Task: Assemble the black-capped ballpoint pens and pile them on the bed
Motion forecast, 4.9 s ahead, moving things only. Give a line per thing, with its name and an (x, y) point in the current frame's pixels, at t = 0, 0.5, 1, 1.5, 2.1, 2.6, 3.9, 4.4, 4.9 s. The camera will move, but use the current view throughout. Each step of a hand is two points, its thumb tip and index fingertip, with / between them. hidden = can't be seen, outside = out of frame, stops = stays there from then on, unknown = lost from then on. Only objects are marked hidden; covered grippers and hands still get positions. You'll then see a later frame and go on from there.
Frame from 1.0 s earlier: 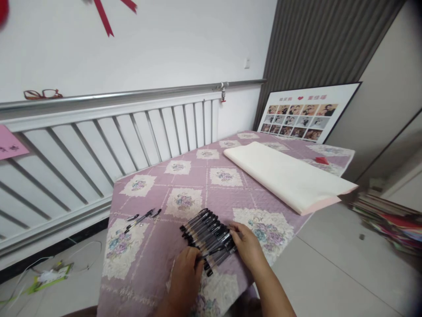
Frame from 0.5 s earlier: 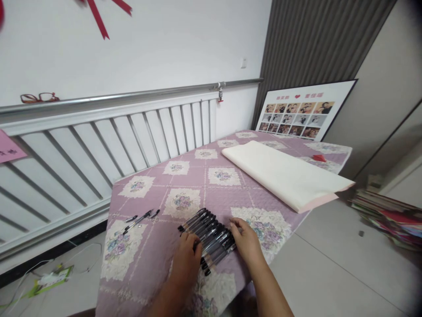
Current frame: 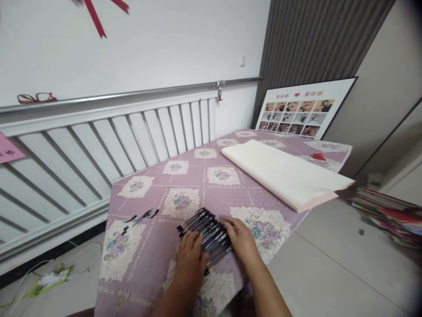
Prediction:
pile of black-capped pens: (207, 235) (203, 231) (200, 230) (200, 237) (199, 231) (202, 233) (199, 231) (196, 233) (196, 233)
left hand: (201, 252)/(203, 236) (211, 271)/(208, 242) (212, 274)/(207, 241) (193, 246)/(180, 229) (197, 243)/(186, 224) (212, 274)/(201, 235) (209, 272)/(200, 235) (137, 222)/(140, 215) (135, 222)/(137, 220)
right hand: (227, 222)/(222, 219) (219, 230)/(213, 225) (217, 224)/(215, 217) (214, 213)/(212, 208) (206, 216)/(204, 209) (222, 208)/(222, 204) (226, 210)/(226, 209) (201, 220)/(200, 216) (169, 247)/(162, 243)

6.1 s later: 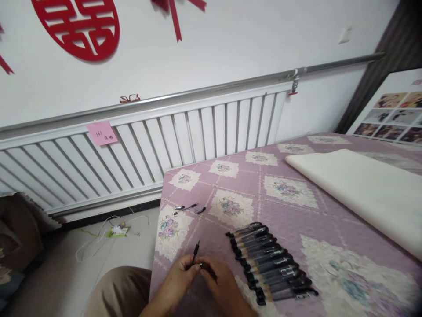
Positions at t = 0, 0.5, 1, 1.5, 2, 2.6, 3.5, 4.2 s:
clear pen with black grip: (194, 254) (192, 272) (193, 280) stops
small silver pen tip: (200, 265) (213, 263) (210, 274) (209, 276) stops
left hand: (202, 265)/(203, 266) (193, 272)/(196, 284) (193, 282)/(195, 284) (193, 282)/(194, 285) (193, 284)/(194, 286) (192, 284)/(196, 275) stops
right hand: (203, 268)/(196, 261) (213, 262)/(212, 263) (211, 274)/(210, 275) (213, 277)/(209, 278) (211, 283)/(205, 283) (209, 282)/(205, 282) stops

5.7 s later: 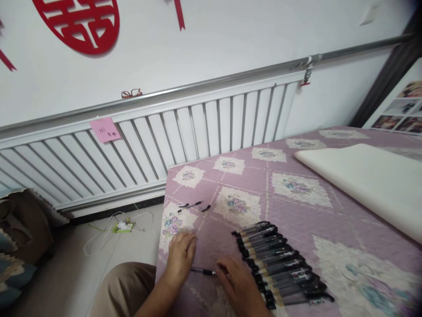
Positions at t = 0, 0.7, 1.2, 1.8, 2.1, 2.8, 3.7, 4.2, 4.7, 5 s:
small silver pen tip: hidden hidden (214, 261) (220, 262) (223, 262) (223, 263) (216, 270) (214, 271) (219, 264) (218, 261)
left hand: (192, 242)/(197, 237) (199, 212)/(202, 212) (215, 262)/(214, 261) (213, 264)/(214, 275) (212, 272)/(217, 259) (207, 269)/(214, 265) (209, 272)/(214, 269) (208, 272)/(213, 271) (207, 271)/(212, 268) (210, 274)/(216, 272)
right hand: (219, 268)/(215, 268) (217, 269)/(214, 272) (219, 269)/(213, 264) (215, 273)/(212, 273) (224, 263)/(222, 266) (225, 265)/(222, 265) (221, 273)/(215, 272) (217, 272)/(215, 276) (222, 265)/(218, 264) (221, 263)/(215, 260)

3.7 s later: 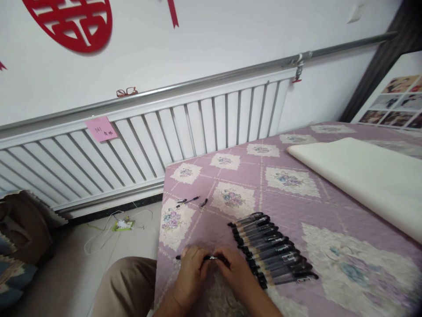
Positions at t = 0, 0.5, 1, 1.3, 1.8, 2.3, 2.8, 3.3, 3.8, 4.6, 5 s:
pen cap with black clip: (204, 203) (204, 203) (204, 203) (204, 203) (204, 203) (205, 202) (213, 241) (222, 253) (222, 256) (209, 260) (210, 261)
small silver pen tip: (213, 257) (211, 258) (216, 252) (215, 249) (210, 252) (204, 255) stops
left hand: (207, 259)/(212, 257) (206, 260)/(211, 259) (205, 258)/(209, 256) (208, 262)/(214, 259) (208, 258)/(213, 251) (202, 205)/(202, 204) (204, 248)/(207, 248) (199, 268)/(203, 260) (198, 262)/(202, 261) stops
right hand: (217, 259)/(212, 259) (215, 259)/(212, 263) (219, 252)/(215, 252) (218, 251)/(212, 248) (218, 245)/(212, 236) (218, 245)/(211, 242) (219, 242)/(215, 234) (226, 247)/(224, 245) (226, 251)/(224, 247) (215, 261)/(211, 259) (216, 261)/(211, 259)

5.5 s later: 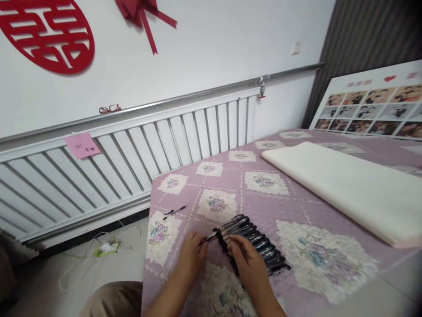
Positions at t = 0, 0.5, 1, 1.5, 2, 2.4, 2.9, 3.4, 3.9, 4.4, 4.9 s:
clear pen with black grip: (212, 236) (234, 221) (228, 221) stops
clear pen with black grip: (175, 212) (175, 212) (177, 210) (179, 211) (183, 223) (179, 260) (180, 268) stops
left hand: (204, 242)/(209, 240) (234, 222)/(233, 223) (182, 212)/(183, 208) (180, 213)/(180, 211) (182, 225)/(187, 221) (179, 263)/(187, 254) (181, 269)/(187, 267) (184, 271)/(190, 266) (184, 272)/(190, 268) (183, 272)/(190, 267) (183, 271)/(190, 265)
right hand: (231, 242)/(228, 238) (241, 237)/(237, 234) (224, 241)/(221, 239) (197, 258)/(190, 258) (193, 263)/(192, 266) (195, 264)/(192, 267) (198, 261)/(194, 262) (196, 268)/(191, 267) stops

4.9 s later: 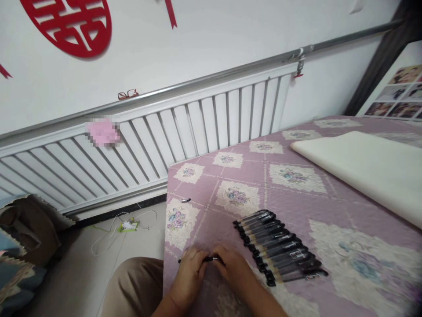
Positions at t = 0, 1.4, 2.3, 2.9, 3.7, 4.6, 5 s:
clear pen with black grip: (200, 259) (201, 259) (205, 257) (205, 257) (204, 256) (209, 256) (212, 257)
pen cap with black clip: (186, 201) (186, 201) (186, 201) (186, 201) (190, 208) (238, 240) (236, 252)
left hand: (204, 261)/(211, 256) (203, 263)/(211, 257) (204, 259)/(209, 256) (197, 248)/(200, 238) (189, 211)/(191, 209) (208, 259)/(212, 258) (211, 261)/(214, 262)
right hand: (216, 260)/(212, 259) (214, 261)/(209, 257) (218, 256)/(217, 258) (220, 256)/(213, 248) (223, 249)/(216, 246) (243, 242)/(241, 237) (241, 245)/(238, 243)

